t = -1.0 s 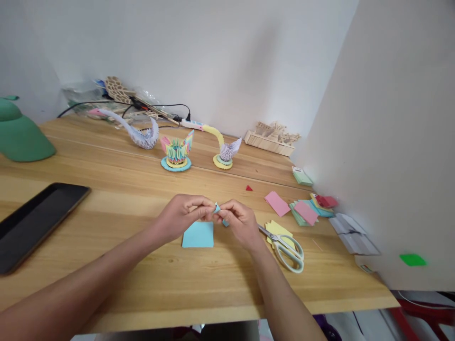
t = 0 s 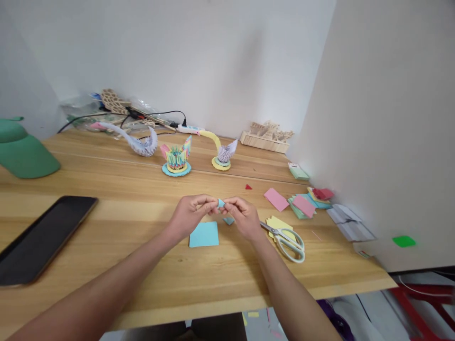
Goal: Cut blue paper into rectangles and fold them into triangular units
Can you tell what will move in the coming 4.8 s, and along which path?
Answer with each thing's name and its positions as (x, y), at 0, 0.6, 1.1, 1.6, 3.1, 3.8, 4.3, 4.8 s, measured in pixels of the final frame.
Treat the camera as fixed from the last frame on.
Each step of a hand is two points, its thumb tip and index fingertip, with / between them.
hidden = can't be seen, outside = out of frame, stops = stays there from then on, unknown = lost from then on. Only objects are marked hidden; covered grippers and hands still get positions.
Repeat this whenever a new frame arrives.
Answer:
blue folded paper triangle: (221, 204) (218, 204) (222, 204) (220, 205) (220, 202) (209, 199) stops
blue folded paper triangle: (229, 221) (229, 221) (229, 221) (229, 221) (229, 221) (229, 221) (228, 222) (230, 196)
left hand: (217, 203)/(218, 211) (216, 204)/(215, 212) (219, 205)/(217, 214) (215, 206)/(215, 213) (217, 207)/(217, 191) (216, 206)/(213, 206) (213, 202)/(210, 203) (212, 204)/(209, 208)
right hand: (226, 204)/(221, 204) (223, 207)/(217, 205) (227, 203)/(221, 197) (224, 206)/(219, 201) (227, 203)/(226, 199) (242, 203)/(234, 194) (230, 222)/(233, 222) (228, 199)/(225, 192)

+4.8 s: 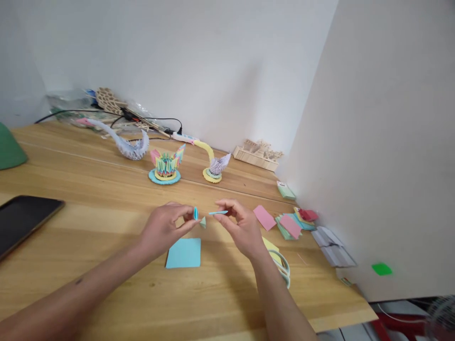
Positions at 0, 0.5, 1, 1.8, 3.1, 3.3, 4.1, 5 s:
blue folded paper triangle: (196, 213) (196, 218) (197, 217) (197, 217) (200, 222) (200, 222) (200, 223) (200, 217)
blue folded paper triangle: (218, 213) (218, 214) (215, 213) (214, 216) (210, 220) (209, 221) (206, 223) (204, 218)
left hand: (198, 220)/(194, 224) (198, 222)/(194, 226) (196, 221)/(194, 224) (195, 220)/(194, 222) (198, 225)/(205, 226) (198, 225)/(205, 226) (198, 225)/(196, 233) (194, 218)/(201, 221)
right hand: (216, 216)/(214, 208) (219, 217)/(218, 216) (216, 216)/(218, 208) (213, 220)/(212, 214) (215, 221)/(209, 217) (215, 222)/(208, 218) (212, 224)/(204, 221) (210, 223)/(200, 214)

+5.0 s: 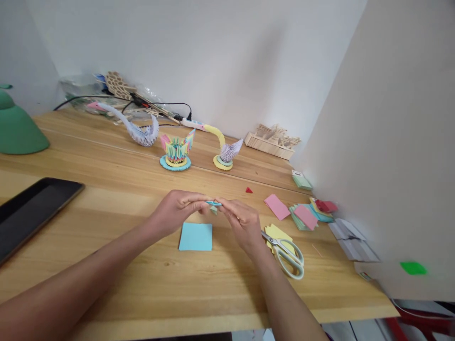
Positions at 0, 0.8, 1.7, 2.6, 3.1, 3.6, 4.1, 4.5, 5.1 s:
blue folded paper triangle: (212, 203) (213, 201) (213, 204) (211, 202) (193, 211) stops
blue folded paper triangle: (216, 204) (217, 202) (215, 205) (214, 202) (194, 211) stops
left hand: (207, 203)/(213, 206) (208, 200)/(212, 209) (208, 203)/(213, 210) (207, 198)/(198, 209) (191, 194)/(181, 204) (191, 197)/(188, 202) (204, 199)/(204, 199) (211, 207)/(209, 212) (211, 205)/(209, 207)
right hand: (223, 209)/(212, 199) (223, 205)/(217, 193) (219, 207)/(217, 208) (224, 201)/(219, 205) (226, 203)/(222, 202) (216, 211)/(209, 206) (220, 203)/(216, 204) (214, 210)/(212, 209) (219, 209)/(217, 204)

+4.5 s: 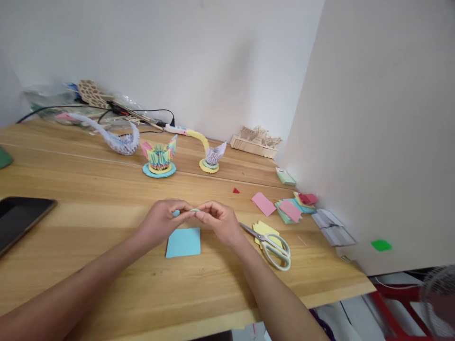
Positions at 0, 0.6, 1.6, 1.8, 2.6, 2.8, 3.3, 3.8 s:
left hand: (195, 211)/(194, 216) (194, 209)/(194, 211) (195, 210)/(197, 205) (195, 209)/(198, 206) (196, 207)/(197, 211) (194, 206)/(193, 211) (194, 211)/(196, 215) (193, 214)/(195, 217)
right hand: (198, 213)/(197, 213) (202, 211)/(201, 207) (204, 208)/(204, 210) (204, 208)/(204, 210) (203, 207)/(201, 208) (206, 205)/(205, 210) (206, 206)/(204, 209) (200, 211)/(199, 214)

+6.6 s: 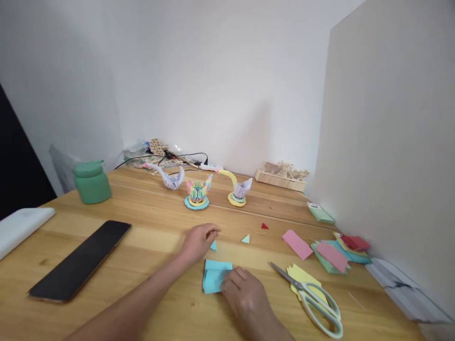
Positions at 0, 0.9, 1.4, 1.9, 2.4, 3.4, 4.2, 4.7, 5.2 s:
blue paper rectangle: (218, 275) (226, 265) (229, 244) (246, 228) (225, 247) stops
blue paper rectangle: hidden (225, 269) (215, 259) (217, 272) stops
left hand: (216, 232)/(222, 232) (229, 231)/(233, 236) (222, 249)/(225, 232) (227, 250)/(231, 242) (225, 242)/(226, 254) (229, 252)/(228, 257) (231, 248)/(225, 257) stops
right hand: (226, 283)/(224, 296) (238, 249)/(232, 254) (231, 240)/(233, 246) (254, 233)/(252, 234) (240, 250)/(231, 244) (238, 247)/(242, 253) (237, 247)/(242, 255) (237, 248)/(242, 256) (230, 252)/(234, 236)

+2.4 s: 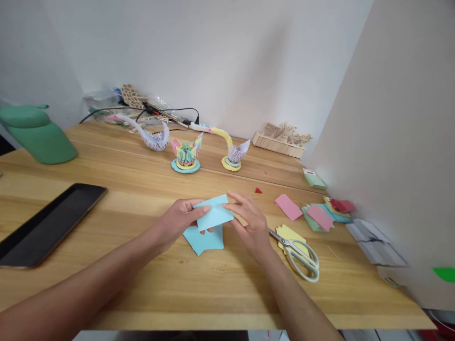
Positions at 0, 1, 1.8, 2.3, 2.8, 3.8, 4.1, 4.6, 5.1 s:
blue paper rectangle: (213, 212) (216, 212) (215, 212) (215, 213) (216, 213) (221, 200) (215, 204) (211, 208) (212, 213)
left hand: (213, 208)/(215, 219) (218, 217)/(216, 221) (220, 213)/(213, 222) (219, 212)/(212, 222) (218, 213)/(212, 220) (200, 190)/(201, 199) (214, 206)/(206, 216) (213, 205)/(213, 211) (217, 214)/(213, 224)
right hand: (230, 215)/(220, 209) (228, 212)/(232, 217) (226, 212)/(231, 219) (226, 212)/(232, 220) (219, 217)/(224, 201) (230, 208)/(233, 191) (223, 212)/(224, 202) (230, 217)/(215, 210) (220, 219)/(215, 222)

